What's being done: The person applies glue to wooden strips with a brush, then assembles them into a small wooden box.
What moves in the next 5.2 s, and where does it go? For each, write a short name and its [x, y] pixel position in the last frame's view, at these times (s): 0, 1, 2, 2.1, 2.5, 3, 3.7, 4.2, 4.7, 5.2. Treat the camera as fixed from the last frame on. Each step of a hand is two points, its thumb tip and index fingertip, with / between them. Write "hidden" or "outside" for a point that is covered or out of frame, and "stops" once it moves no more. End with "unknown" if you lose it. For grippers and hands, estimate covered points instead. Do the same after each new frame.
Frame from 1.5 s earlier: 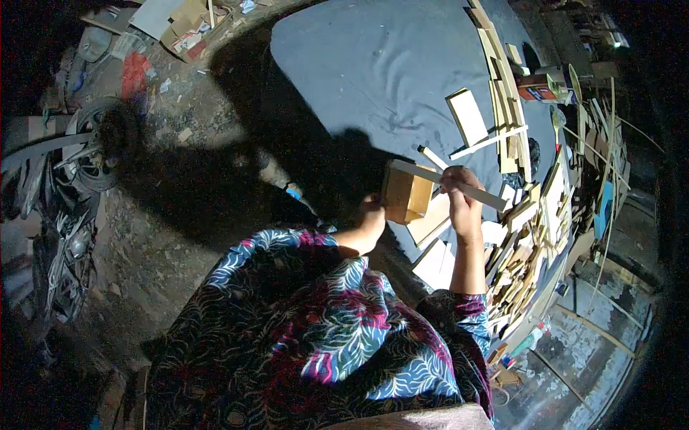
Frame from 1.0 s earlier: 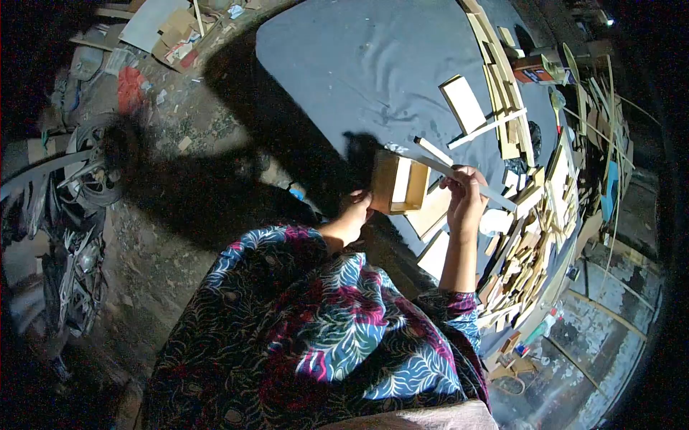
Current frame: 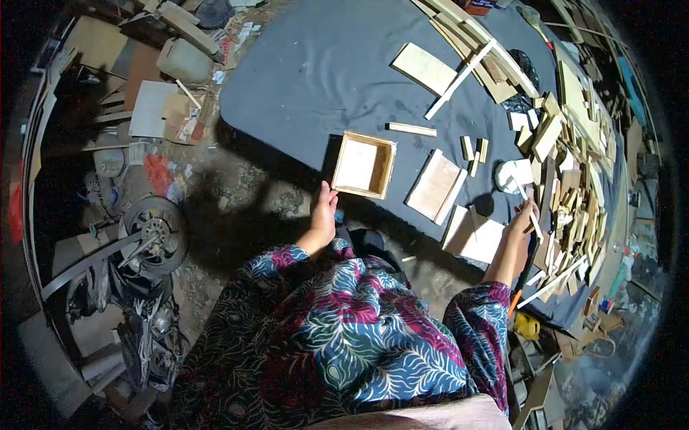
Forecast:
flat wooden glue stick: [526, 204] [518, 209] [530, 197] [525, 190] [421, 97] [345, 97] [322, 114] [319, 114] [318, 117] [324, 111]
left hand: [322, 183]/[329, 184] [345, 143]/[338, 138] [345, 150]/[341, 143] [345, 150]/[339, 142] [341, 156]/[337, 145] [349, 160]/[345, 152] [346, 157]/[343, 145] [345, 158]/[341, 143] [345, 157]/[340, 149] [343, 162]/[340, 151]
right hand: [530, 200]/[528, 200] [515, 210]/[521, 208] [541, 233]/[532, 227] [536, 225]/[527, 223] [442, 79]/[434, 87] [343, 88]/[344, 91] [317, 112]/[323, 111] [313, 119]/[318, 114] [314, 124]/[317, 122] [321, 116]/[323, 111]

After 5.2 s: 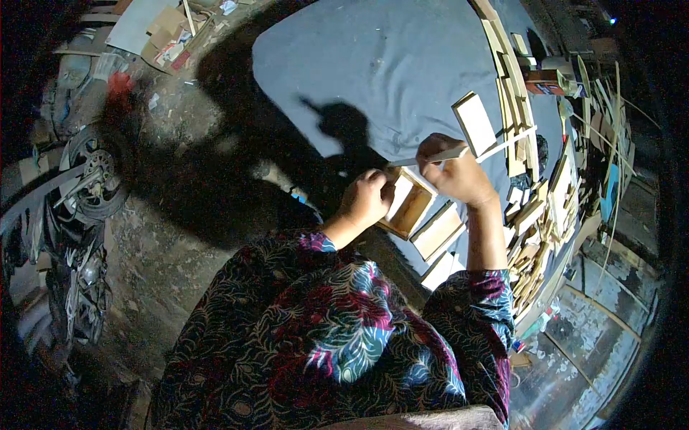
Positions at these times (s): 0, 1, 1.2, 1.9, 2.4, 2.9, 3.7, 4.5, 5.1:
flat wooden glue stick: [426, 159] [422, 163] [441, 160] [421, 161] [432, 156] [523, 232] [488, 268] [485, 262] [485, 262]
left hand: [385, 191]/[386, 179] [392, 188]/[390, 180] [391, 186]/[388, 179] [391, 186]/[388, 179] [392, 188]/[387, 181] [389, 185]/[384, 177] [389, 160]/[383, 152] [394, 160]/[393, 157] [395, 159]/[395, 160]
right hand: [422, 164]/[422, 157] [420, 171]/[421, 162] [431, 170]/[434, 162] [417, 169]/[427, 170] [428, 166]/[433, 160] [530, 231]/[523, 228] [482, 262]/[482, 262] [450, 235]/[445, 234] [387, 186]/[391, 194]

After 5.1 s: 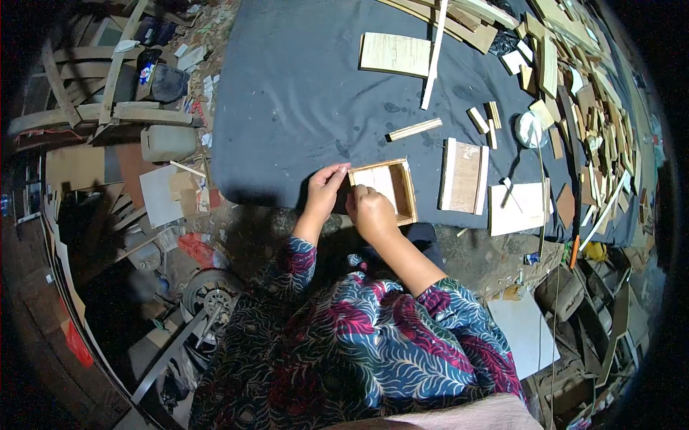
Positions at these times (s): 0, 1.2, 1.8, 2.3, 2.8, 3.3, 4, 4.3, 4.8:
left hand: [342, 169]/[348, 166] [345, 169]/[351, 167] [346, 170]/[351, 169] [345, 169]/[350, 168] [352, 179]/[349, 168] [341, 179]/[336, 174] [362, 215]/[363, 212] [362, 213]/[367, 210] [354, 212]/[366, 211]
right hand: [351, 197]/[362, 199] [359, 202]/[360, 196] [358, 203]/[358, 199] [351, 197]/[361, 197] [369, 225]/[385, 215] [362, 208]/[377, 204] [431, 189]/[420, 183] [421, 188]/[412, 188] [431, 183]/[419, 183]

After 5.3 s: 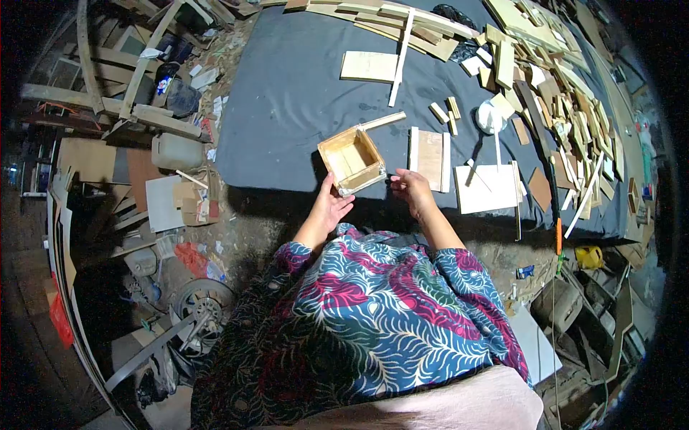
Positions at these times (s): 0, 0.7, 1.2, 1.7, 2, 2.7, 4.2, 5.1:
small square wooden box: [352, 160] [356, 160] [407, 125] [476, 100] [489, 93] [488, 89] [494, 84] [488, 118]
flat wooden glue stick: [497, 148] [495, 150] [518, 145] [539, 148] [542, 153] [537, 157] [542, 155] [536, 139]
left hand: [329, 174]/[346, 184] [336, 170]/[348, 168] [390, 136]/[401, 134] [479, 111]/[472, 112] [494, 103]/[483, 104] [490, 95]/[483, 99] [497, 97]/[491, 96] [489, 144]/[471, 115]
right hand: [403, 176]/[396, 171] [484, 170]/[511, 157] [517, 140]/[523, 136] [544, 148]/[543, 145] [546, 153]/[542, 148] [538, 162]/[537, 154] [547, 153]/[543, 150] [538, 133]/[533, 133]

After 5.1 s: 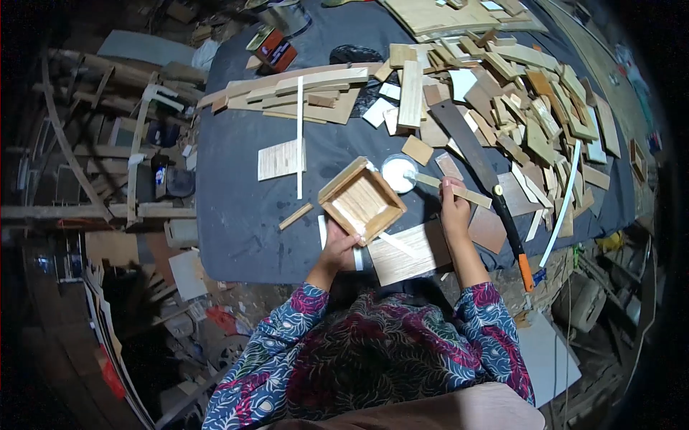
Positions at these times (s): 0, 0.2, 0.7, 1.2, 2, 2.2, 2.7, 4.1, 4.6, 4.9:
small square wooden box: [362, 201] [372, 210] [395, 223] [509, 237] [600, 239] [614, 233] [632, 222] [652, 201] stops
left hand: [356, 237]/[346, 203] [367, 245]/[355, 209] [368, 252]/[377, 225] [482, 245]/[493, 240] [589, 241]/[589, 238] [606, 245]/[600, 227] [627, 228]/[623, 230] [652, 205]/[646, 205] [652, 204]/[648, 199] [649, 201]/[646, 198]
right hand: [445, 183]/[442, 182] [432, 183]/[435, 180] [454, 218]/[452, 212] [536, 297]/[532, 289] [625, 256]/[621, 250] [622, 270]/[620, 264] [633, 267]/[629, 259] [653, 230]/[647, 229] [652, 223]/[646, 218] [649, 225]/[645, 223]

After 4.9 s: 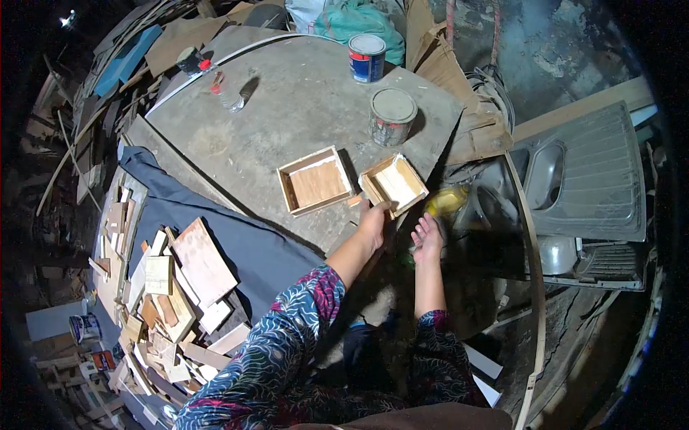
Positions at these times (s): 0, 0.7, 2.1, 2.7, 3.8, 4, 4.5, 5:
left hand: [387, 203]/[383, 197] [375, 219]/[375, 206] [371, 215]/[367, 197] [375, 211]/[364, 188] [370, 236]/[369, 226] [376, 236]/[375, 223] [383, 236]/[369, 216] [387, 234]/[372, 214]
right hand: [431, 216]/[426, 214] [427, 178]/[421, 181] [433, 182]/[424, 187] [434, 186]/[426, 196] [447, 210]/[444, 205] [427, 230]/[428, 221] [427, 218]/[431, 206] [425, 205]/[422, 196]

